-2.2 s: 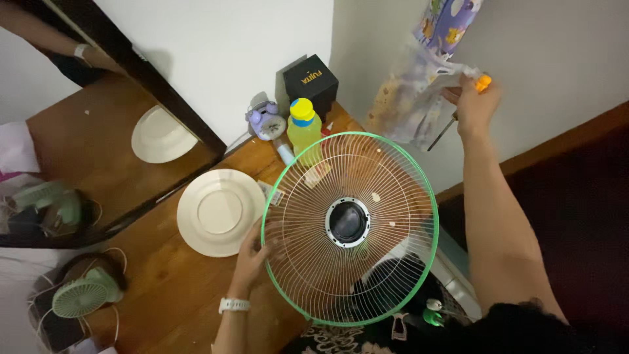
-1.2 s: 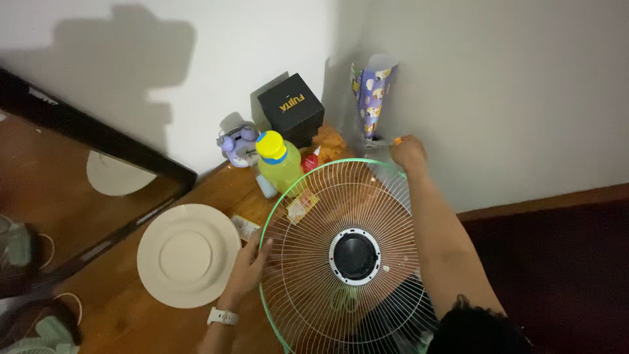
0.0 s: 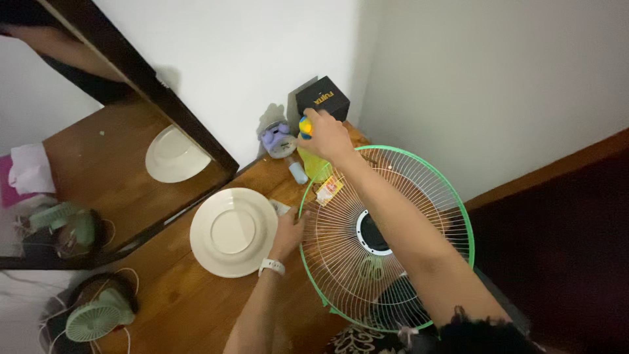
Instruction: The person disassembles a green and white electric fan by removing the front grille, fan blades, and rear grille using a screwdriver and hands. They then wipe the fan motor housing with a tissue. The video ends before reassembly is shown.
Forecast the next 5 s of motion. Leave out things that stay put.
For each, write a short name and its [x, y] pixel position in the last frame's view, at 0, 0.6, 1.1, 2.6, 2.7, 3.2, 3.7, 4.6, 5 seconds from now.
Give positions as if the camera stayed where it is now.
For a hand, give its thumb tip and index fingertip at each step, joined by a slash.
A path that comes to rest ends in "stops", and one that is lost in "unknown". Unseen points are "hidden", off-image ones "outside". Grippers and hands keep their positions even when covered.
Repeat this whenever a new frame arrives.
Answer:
green-rimmed front fan grille: [385, 236] [363, 228] [363, 230] [371, 235] [369, 236] [444, 234] stops
orange-handled screwdriver: [310, 130] [262, 146] [264, 153] [405, 242] [381, 250] [299, 306] [287, 335] [322, 339] [322, 339]
yellow water bottle: [313, 152] [269, 162] [268, 163] [281, 157] stops
left hand: [308, 213]/[301, 216] [290, 216]/[290, 212] [290, 220]/[288, 215] [291, 257]/[285, 244] [290, 263]/[285, 249] [294, 274]/[291, 270] [291, 304]/[288, 301] [304, 297]/[296, 285] outside/[451, 342]
right hand: [296, 141]/[305, 108] [256, 154]/[257, 127] [260, 163]/[252, 128] [399, 248]/[402, 236] [376, 251]/[378, 238] [300, 302]/[297, 293] [323, 283]/[323, 285] [365, 290]/[365, 283] outside

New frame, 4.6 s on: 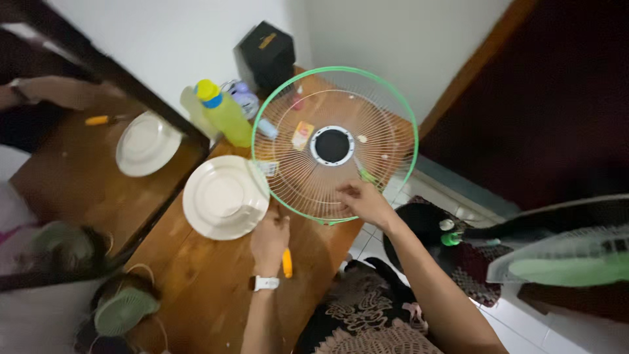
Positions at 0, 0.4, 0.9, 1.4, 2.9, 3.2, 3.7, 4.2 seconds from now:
green three-blade fan propeller: [585, 269] [585, 269] [585, 269] [585, 269] outside outside outside outside
left hand: [286, 218]/[278, 212] [407, 198]/[401, 192] [615, 269]/[603, 260] [592, 220]/[576, 208] [607, 195]/[594, 202] [618, 203]/[601, 212] stops
right hand: [337, 194]/[336, 191] [477, 226]/[466, 211] outside outside [620, 223]/outside outside outside/[612, 228] outside/[628, 213]

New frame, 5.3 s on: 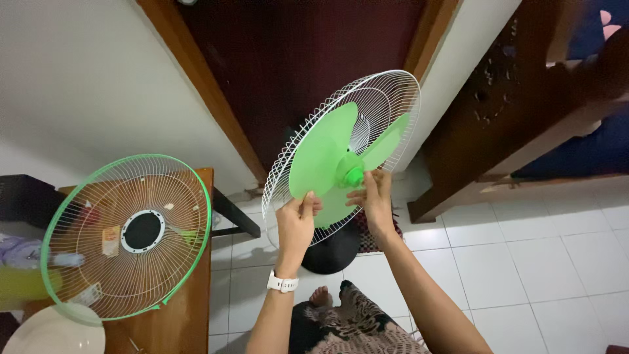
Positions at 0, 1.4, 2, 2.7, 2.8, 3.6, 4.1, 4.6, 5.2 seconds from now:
green blade cap: [356, 176] [362, 204] [279, 304] outside [184, 353] [161, 340] stops
green three-blade fan propeller: [347, 168] [344, 172] [351, 194] [351, 194] [351, 194] [351, 194] [351, 194] [354, 160] [366, 179]
left hand: [312, 194]/[318, 197] [314, 207]/[316, 209] [272, 301]/[273, 299] outside outside [149, 342]/[149, 342] [254, 232]/[247, 217] [284, 197]/[260, 178] [272, 180]/[266, 187]
right hand: [370, 176]/[370, 173] [355, 217]/[353, 198] [289, 322]/[276, 292] [193, 347]/[199, 346] [191, 339]/[194, 334] [197, 327]/[195, 325] [315, 238]/[313, 238] [347, 166]/[363, 163] [354, 190]/[377, 177]

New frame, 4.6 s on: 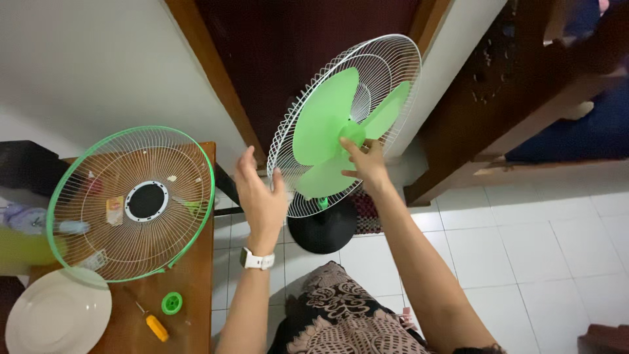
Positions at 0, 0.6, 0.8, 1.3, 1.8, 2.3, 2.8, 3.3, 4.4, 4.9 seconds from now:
green three-blade fan propeller: [351, 137] [363, 156] [368, 151] [186, 189] [127, 220] [147, 221] [144, 227] [138, 200] stops
black grille lock nut: hidden hidden [337, 144] [337, 144] [337, 144] [337, 144] [337, 144] [337, 144] [325, 127] [321, 129]
left hand: [276, 171]/[252, 149] [265, 155]/[259, 162] [269, 176]/[259, 163] [22, 296]/[75, 257] [59, 298]/[55, 290] [113, 283]/[101, 269] [130, 270]/[120, 264] [157, 222]/[161, 213] [250, 160]/[245, 144] [248, 158]/[246, 143]
right hand: [343, 141]/[360, 140] [350, 165]/[374, 153] [351, 166]/[388, 134] [171, 228]/[173, 155] [124, 247]/[111, 204] [152, 236]/[144, 206] [149, 235]/[139, 208] [215, 218]/[216, 208] [313, 137]/[331, 127] [311, 139]/[332, 121]

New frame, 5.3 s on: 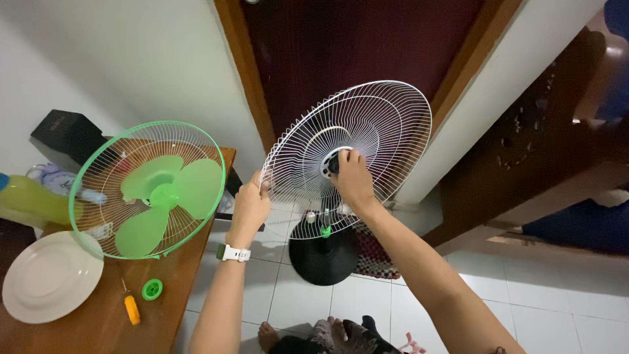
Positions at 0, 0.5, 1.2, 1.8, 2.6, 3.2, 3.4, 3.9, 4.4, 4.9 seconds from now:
left hand: [266, 181]/[265, 176] [268, 184]/[267, 176] [268, 184]/[267, 175] [268, 186]/[268, 177] [269, 191]/[269, 179] [271, 190]/[270, 181] [271, 189]/[270, 183] [271, 191]/[271, 179] stops
right hand: [331, 178]/[344, 155] [341, 177]/[336, 159] [330, 170]/[342, 154] [342, 153]/[347, 159] [351, 150]/[353, 157] [352, 152]/[354, 158] [344, 150]/[346, 155] [355, 154]/[353, 157] [361, 155]/[361, 161] [358, 150]/[354, 153]

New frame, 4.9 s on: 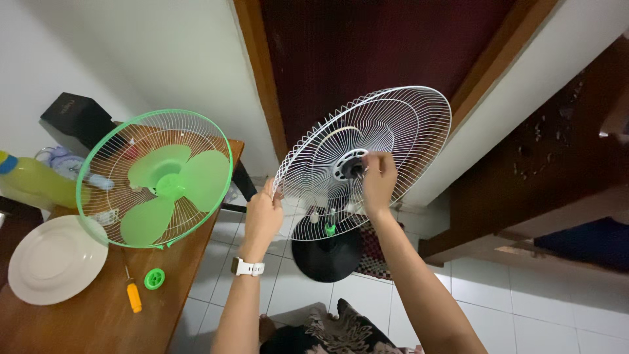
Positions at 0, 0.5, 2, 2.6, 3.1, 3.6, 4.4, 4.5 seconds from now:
black grille lock nut: [354, 169] [351, 169] [355, 169] [356, 170] [361, 176] [351, 214] [201, 303] [195, 307]
left hand: [277, 193]/[278, 183] [278, 193]/[278, 180] [279, 195]/[280, 179] [279, 197]/[279, 183] [278, 196]/[279, 187] [281, 212]/[274, 201] [162, 332]/[156, 326] [160, 341]/[158, 335]
right hand: [372, 155]/[367, 157] [366, 153]/[360, 158] [372, 164]/[362, 175] [371, 154]/[378, 159] [353, 170]/[365, 172] [338, 220]/[349, 204] [191, 323]/[204, 289] [191, 325]/[201, 292]

